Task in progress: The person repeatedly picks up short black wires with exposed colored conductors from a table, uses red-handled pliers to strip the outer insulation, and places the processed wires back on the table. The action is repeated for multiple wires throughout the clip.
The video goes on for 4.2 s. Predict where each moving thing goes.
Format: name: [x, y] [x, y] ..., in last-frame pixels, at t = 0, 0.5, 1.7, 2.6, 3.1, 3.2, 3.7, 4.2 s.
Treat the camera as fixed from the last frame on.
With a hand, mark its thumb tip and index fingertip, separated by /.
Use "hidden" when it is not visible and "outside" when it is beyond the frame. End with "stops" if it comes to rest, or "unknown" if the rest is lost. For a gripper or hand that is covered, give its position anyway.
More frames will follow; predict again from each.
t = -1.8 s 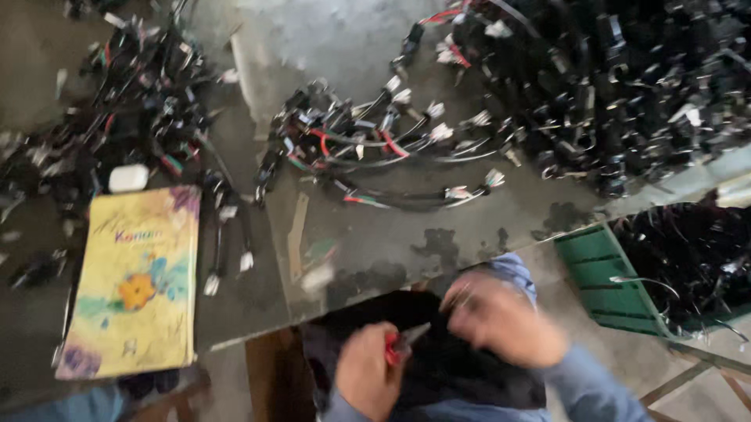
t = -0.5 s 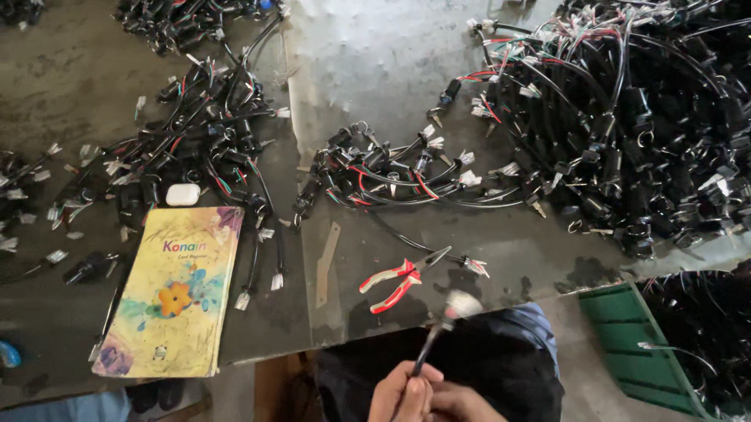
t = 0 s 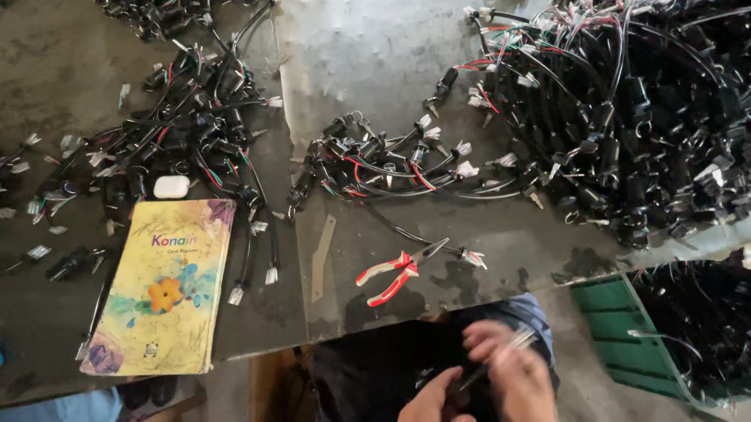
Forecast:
red-handled pliers: [400, 268] [400, 268] [400, 268] [400, 268] [402, 348] [415, 397] [432, 382] [420, 397]
black wire with key switch: [475, 375] [371, 346] [381, 335] [379, 384] [435, 303] [432, 323] [392, 331] [395, 324]
left hand: [460, 409]/[462, 386] [375, 390]/[403, 395] [428, 390]/[414, 370] outside/[461, 405] [411, 358]/[400, 342] [442, 412]/[429, 401] [442, 393]/[437, 370] [428, 410]/[418, 392]
right hand: [493, 364]/[473, 377] [427, 417]/[428, 410] [445, 405]/[435, 365] [459, 421]/[443, 401] [467, 372]/[461, 352] [471, 389]/[463, 364] [453, 386]/[442, 345] [445, 385]/[439, 357]

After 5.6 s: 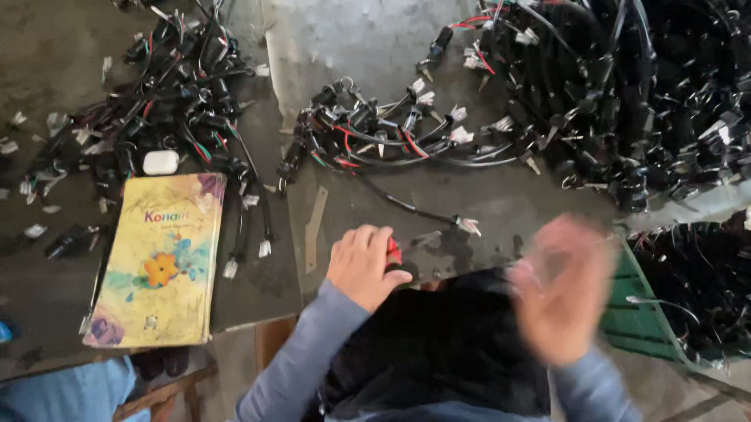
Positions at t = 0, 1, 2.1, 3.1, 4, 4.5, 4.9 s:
red-handled pliers: [394, 250] [371, 225] stops
black wire with key switch: hidden [430, 89] [315, 309] [413, 333] [333, 319] [373, 287] [376, 287]
left hand: [402, 275]/[386, 234] [375, 143]/[375, 123] [312, 350]/[315, 337] [402, 366]/[406, 363] [337, 344]/[368, 345] [405, 341]/[396, 321] [410, 345]/[397, 325]
right hand: [516, 266]/[551, 237] [434, 352]/[434, 343] [417, 379]/[400, 367] [443, 268]/[417, 260] [409, 365]/[411, 354] [416, 360]/[413, 336] [412, 361]/[410, 327]

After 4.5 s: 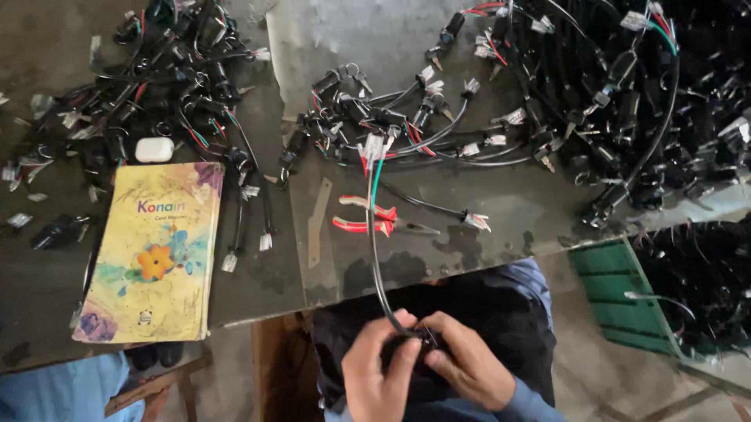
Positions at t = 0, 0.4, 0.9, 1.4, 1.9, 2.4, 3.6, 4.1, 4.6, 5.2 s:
red-handled pliers: [378, 220] [378, 220] [378, 220] [378, 220] [378, 220] [384, 302] [418, 332] [417, 329] [426, 336] [421, 323]
black wire with key switch: [378, 279] [381, 278] [350, 318] [363, 310] [413, 249] [405, 246] [394, 258] [399, 246] [395, 260] [396, 259]
left hand: [412, 336]/[402, 315] [416, 339]/[403, 318] [422, 345]/[423, 322] [420, 355]/[426, 338] [381, 233]/[367, 201] [385, 317]/[380, 296] [419, 342]/[412, 324] [426, 344]/[415, 320] [435, 345]/[420, 327] [433, 336]/[419, 318]
right hand: [423, 355]/[419, 330] [419, 356]/[416, 321] [426, 355]/[428, 331] [431, 353]/[421, 342] [442, 325]/[447, 297] [451, 333]/[449, 303] [448, 325]/[442, 300] [447, 311]/[444, 279] [451, 317]/[446, 284] [451, 321]/[453, 296]

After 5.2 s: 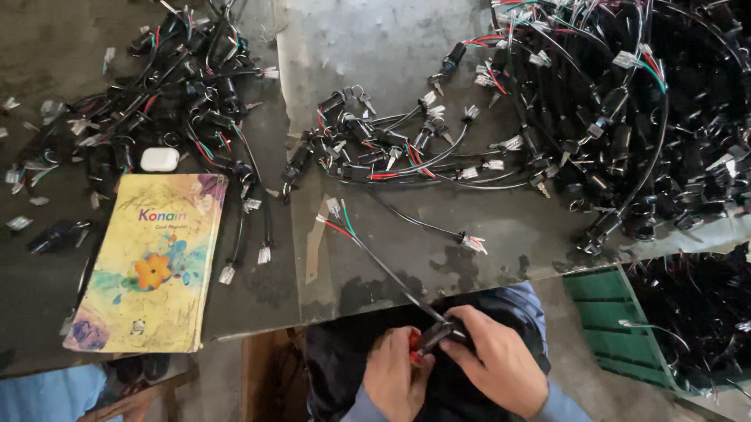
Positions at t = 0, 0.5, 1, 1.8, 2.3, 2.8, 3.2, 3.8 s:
red-handled pliers: [419, 346] [407, 300] [391, 241] stops
black wire with key switch: [397, 279] [491, 180] [619, 46] [619, 46] [619, 46] [619, 46] [619, 46] hidden
black wire with key switch: hidden hidden hidden hidden [418, 273] [462, 343] [455, 346] [325, 324]
left hand: [430, 359]/[417, 340] [418, 307]/[400, 284] [391, 174]/[366, 150] [358, 136]/[350, 120] [420, 299]/[403, 250] [434, 368]/[441, 366] [436, 366]/[434, 361] [335, 340]/[365, 348]
right hand: [449, 345]/[452, 320] [564, 226]/[616, 194] [378, 389]/[389, 386] outside/[354, 417] [440, 323]/[430, 286] [513, 308]/[475, 299] [477, 313]/[457, 324] [407, 370]/[416, 346]

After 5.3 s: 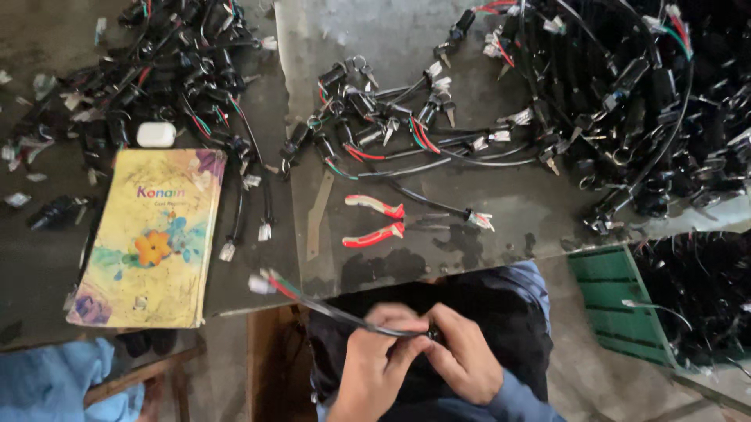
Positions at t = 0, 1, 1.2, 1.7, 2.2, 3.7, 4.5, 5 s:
red-handled pliers: [390, 222] [390, 222] [398, 240] [421, 335] [413, 336] [403, 330] [392, 228] [392, 228]
black wire with key switch: [350, 319] [437, 238] [434, 225] [375, 285] [381, 262] [504, 264] [599, 79] [599, 79]
black wire with key switch: [399, 172] [399, 172] [399, 172] [399, 172] [399, 172] [399, 172] [399, 172] [418, 154]
left hand: [420, 336]/[417, 314] [419, 262]/[394, 206] [402, 251]/[389, 226] [437, 339]/[429, 323] [411, 343]/[402, 328] [410, 339]/[396, 321] [389, 174]/[394, 162] [370, 191]/[375, 174]
right hand: [426, 345]/[425, 326] [454, 319]/[453, 299] [454, 299]/[453, 273] [448, 343]/[431, 312] [436, 324]/[431, 298] [490, 286]/[488, 262] [466, 222]/[464, 197] [461, 231]/[460, 200]

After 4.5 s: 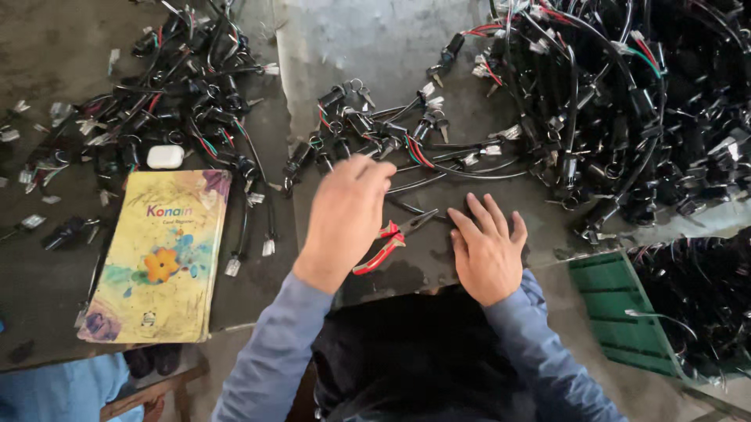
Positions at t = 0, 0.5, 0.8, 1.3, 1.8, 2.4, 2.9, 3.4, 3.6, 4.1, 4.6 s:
red-handled pliers: [391, 238] [391, 238] [391, 238] [391, 238] [391, 238] [391, 238] [391, 238] [391, 238] [391, 238] [391, 238] [417, 368]
black wire with key switch: [401, 188] [404, 171] [461, 314] [438, 316] [349, 296] [374, 303] [364, 320] [345, 316] [354, 319] [413, 279] [413, 275]
left hand: [380, 190]/[384, 178] [361, 206]/[366, 190] [426, 332]/[431, 331] [423, 336]/[426, 344] [359, 330]/[383, 314] [412, 346]/[403, 324] [415, 351]/[405, 322] [422, 353]/[424, 340] [414, 356]/[418, 340] [428, 346]/[405, 280] [437, 381]/[427, 371]
right hand: [456, 234]/[453, 210] [450, 242]/[449, 213] [524, 293]/[473, 277] [486, 290]/[469, 288] [417, 362]/[412, 343] [421, 361]/[417, 329] [419, 356]/[420, 327] [417, 363]/[421, 342] [420, 362]/[421, 344] [459, 360]/[447, 345] [459, 350]/[451, 326]

